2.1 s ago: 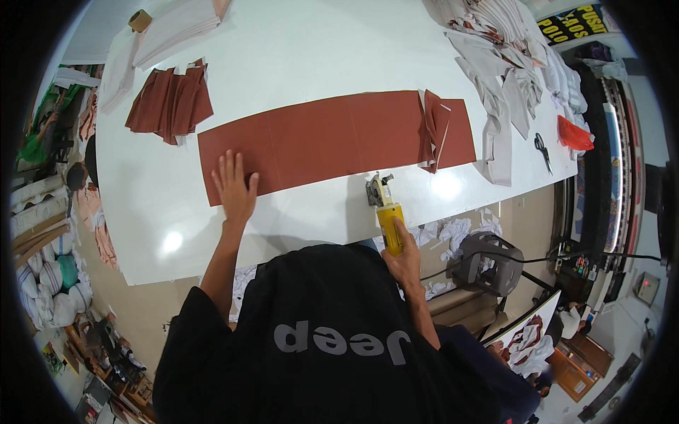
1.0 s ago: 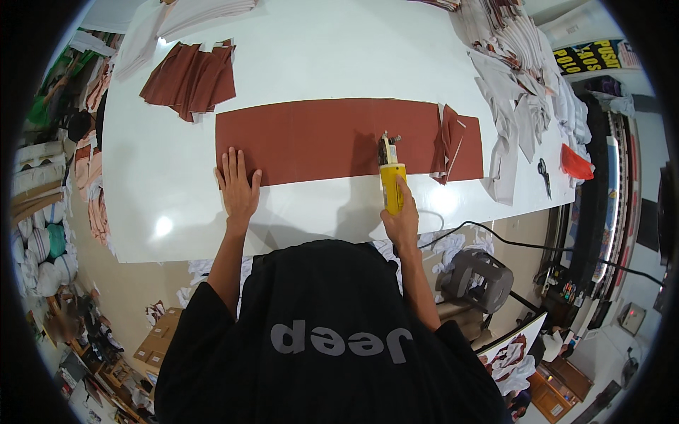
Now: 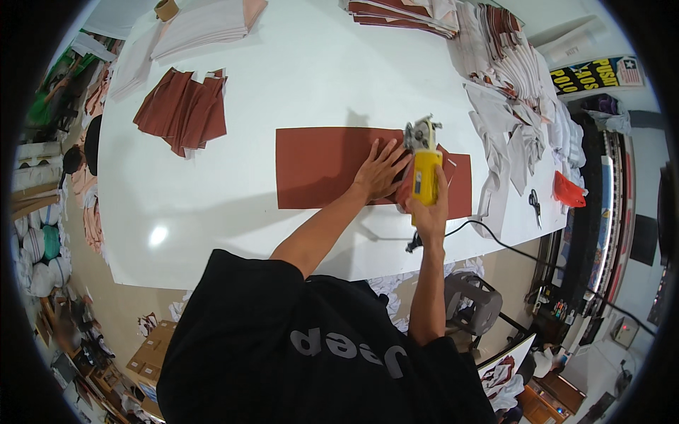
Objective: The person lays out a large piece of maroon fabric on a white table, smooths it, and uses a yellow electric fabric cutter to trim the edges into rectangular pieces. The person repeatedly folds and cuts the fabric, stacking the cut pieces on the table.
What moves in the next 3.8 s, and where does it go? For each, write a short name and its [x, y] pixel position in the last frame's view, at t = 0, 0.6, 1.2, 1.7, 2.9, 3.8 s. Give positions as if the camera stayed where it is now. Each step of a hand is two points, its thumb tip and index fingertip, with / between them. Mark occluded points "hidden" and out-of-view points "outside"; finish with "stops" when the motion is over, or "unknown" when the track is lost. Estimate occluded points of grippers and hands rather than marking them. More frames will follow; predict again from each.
yellow electric fabric cutter: [425, 170] [372, 248] [374, 230] [375, 185] [510, 222] [519, 226]
shorter maroon fabric strip: [345, 167] [353, 165] [351, 164] [349, 163] [434, 170] hidden
small stack of maroon fabric pieces: [456, 184] [456, 184] [456, 184] [456, 184] [457, 191] [187, 137]
left hand: [397, 183]/[400, 156] [289, 196]/[284, 169] unknown
right hand: [411, 201]/[434, 166] [369, 279]/[381, 247] [369, 260]/[382, 227] [372, 217]/[383, 182] [498, 230]/[517, 226] [472, 143]/[486, 139]

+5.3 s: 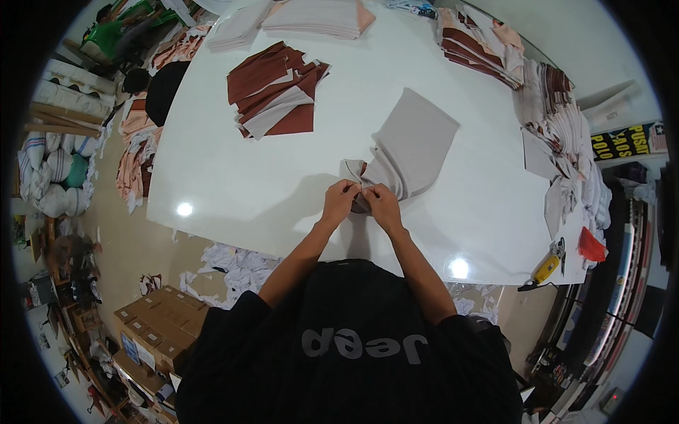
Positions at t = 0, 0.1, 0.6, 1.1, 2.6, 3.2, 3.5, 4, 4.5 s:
large pile of maroon fabric pieces: [275, 90] [275, 90] [275, 90] [275, 90] [207, 89] stops
long maroon fabric with grey backing: [403, 154] [403, 153] [414, 128] [418, 179] [389, 200] [394, 197] [400, 197] stops
left hand: [359, 185]/[358, 188] [356, 182]/[356, 186] [273, 113]/[276, 115] [245, 132]/[240, 133] [210, 90]/[197, 79] [309, 179]/[293, 154] [257, 174]/[243, 151] [278, 163]/[256, 150] [286, 165]/[260, 150]
right hand: [365, 191]/[366, 193] [368, 188]/[366, 193] [534, 160]/[530, 156] [547, 223]/[543, 214] [476, 210]/[485, 202] [459, 213]/[471, 202] [463, 222]/[477, 214] [498, 204]/[507, 195] [535, 242]/[548, 247]

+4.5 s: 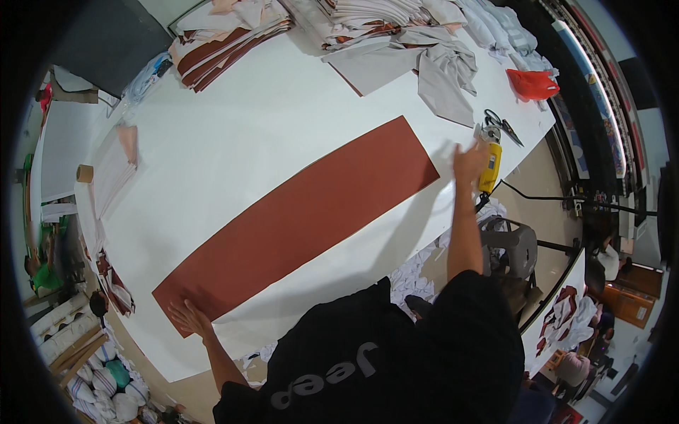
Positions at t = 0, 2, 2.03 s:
yellow electric fabric cutter: [491, 164] [406, 238] [406, 238]
left hand: [187, 298]/[170, 300] [248, 274]/[225, 268] [248, 274]/[225, 268]
right hand: [454, 145]/[474, 136] [413, 262]/[415, 225] [413, 261]/[415, 224]

